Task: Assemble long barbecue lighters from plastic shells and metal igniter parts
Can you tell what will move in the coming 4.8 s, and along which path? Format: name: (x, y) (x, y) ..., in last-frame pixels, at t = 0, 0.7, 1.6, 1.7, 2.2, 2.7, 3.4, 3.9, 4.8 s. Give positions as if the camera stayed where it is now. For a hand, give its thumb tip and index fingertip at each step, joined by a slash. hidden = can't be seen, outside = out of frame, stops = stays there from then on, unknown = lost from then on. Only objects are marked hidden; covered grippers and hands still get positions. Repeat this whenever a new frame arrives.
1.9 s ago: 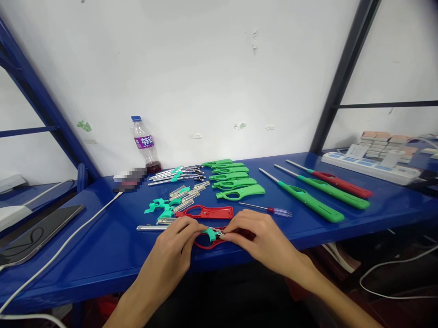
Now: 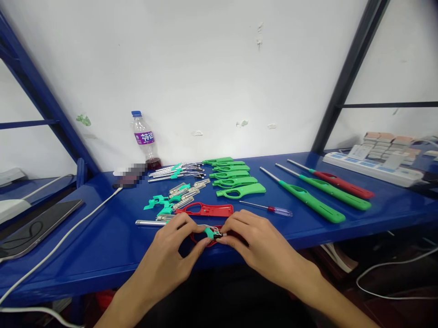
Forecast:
metal nozzle tube with teal collar: (165, 223) (164, 223) (165, 223) (165, 223) (165, 223) (165, 223) (164, 223) (165, 223) (164, 239)
left hand: (205, 235)/(208, 233) (206, 236)/(207, 233) (206, 234)/(208, 232) (207, 234)/(208, 232) (207, 233)/(208, 231) (206, 232)/(207, 231) (207, 233)/(208, 229) (181, 226)/(189, 218) (185, 237)/(189, 236)

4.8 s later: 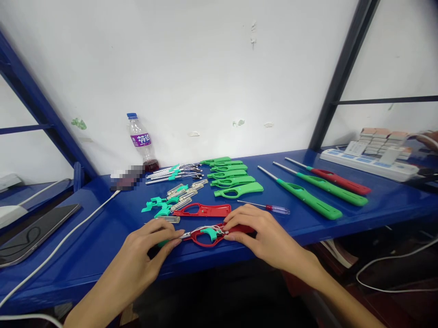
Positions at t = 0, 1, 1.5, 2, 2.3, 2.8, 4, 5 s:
left hand: (182, 238)/(187, 237) (189, 232)/(189, 235) (190, 231)/(200, 231) (189, 232)/(201, 232) (190, 232)/(203, 232) (189, 232)/(203, 231) (189, 232)/(204, 229) (191, 234)/(204, 234)
right hand: (226, 236)/(223, 232) (226, 237)/(222, 225) (224, 249)/(204, 232) (223, 249)/(202, 232) (222, 250)/(202, 229) (223, 236)/(212, 233) (209, 228)/(210, 235) (215, 227)/(213, 234)

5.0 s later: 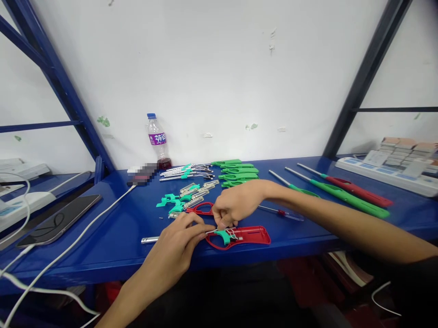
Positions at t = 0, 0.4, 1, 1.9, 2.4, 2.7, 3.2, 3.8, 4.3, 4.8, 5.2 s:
right hand: (229, 226)/(226, 233) (229, 230)/(236, 230) (227, 228)/(227, 232) (222, 224)/(224, 230) (214, 230)/(229, 232) (206, 230)/(227, 227) (226, 230)/(227, 233) (232, 228)/(225, 231) (234, 223)/(241, 231) (235, 224)/(238, 232) (236, 227)/(240, 237)

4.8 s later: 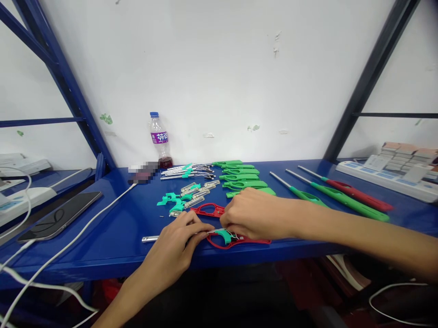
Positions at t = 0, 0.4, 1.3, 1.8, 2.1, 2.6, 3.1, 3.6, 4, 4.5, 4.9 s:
left hand: (206, 230)/(216, 232) (206, 230)/(216, 230) (205, 232)/(220, 231) (206, 232)/(221, 233) (205, 231)/(219, 234) (205, 231)/(216, 233) (181, 215)/(183, 220) (172, 211)/(171, 210) (174, 213)/(175, 214) (187, 187)/(188, 190) (198, 184)/(196, 178)
right hand: (236, 224)/(239, 232) (237, 227)/(241, 237) (243, 230)/(237, 237) (244, 230)/(235, 236) (243, 225)/(237, 234) (277, 211)/(266, 214) (257, 208)/(244, 213) (267, 210)/(249, 212) (252, 214)/(244, 205) (262, 205)/(255, 198) (265, 205)/(256, 200)

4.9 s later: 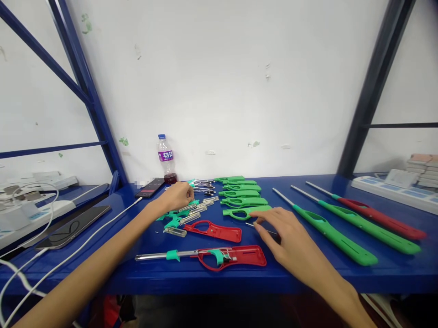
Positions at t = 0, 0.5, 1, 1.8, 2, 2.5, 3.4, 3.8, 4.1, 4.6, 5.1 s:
left hand: (197, 199)/(196, 193) (180, 199)/(179, 200) (157, 234)/(158, 232) (171, 213)/(174, 217) (177, 218)/(179, 222) (155, 226)/(158, 221) (168, 211)/(172, 213) (177, 206)/(181, 210) (176, 204)/(179, 209) (177, 204)/(180, 208) (178, 211)/(179, 211)
right hand: (258, 224)/(250, 218) (260, 222)/(253, 220) (259, 225)/(254, 225) (195, 201)/(194, 202) (194, 206)/(198, 202) (189, 205)/(191, 206) (197, 196)/(192, 195) (199, 199)/(199, 191) (202, 201)/(202, 193) (207, 199)/(207, 193) (201, 214)/(200, 208)

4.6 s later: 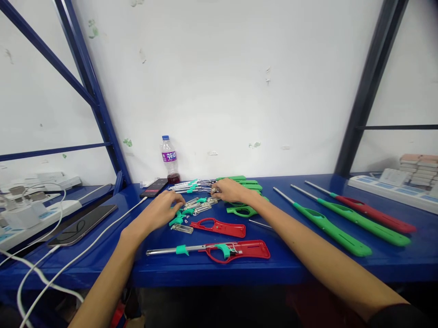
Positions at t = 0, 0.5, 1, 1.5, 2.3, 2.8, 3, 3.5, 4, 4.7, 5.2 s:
left hand: (184, 203)/(186, 207) (184, 210)/(185, 210) (185, 205)/(186, 208) (176, 209)/(181, 210) (189, 218)/(188, 221) (188, 200)/(188, 205) (187, 192)/(188, 195) (189, 189)/(190, 189) (191, 192)/(190, 189) (191, 192)/(192, 189) (195, 193)/(186, 193)
right hand: (212, 199)/(211, 193) (207, 212)/(205, 207) (201, 206)/(204, 205) (196, 212)/(191, 214) (200, 202)/(198, 204) (198, 201)/(195, 202) (194, 203)/(194, 199) (192, 195)/(195, 195) (191, 198)/(194, 194) (193, 198)/(196, 192) (194, 198)/(197, 193)

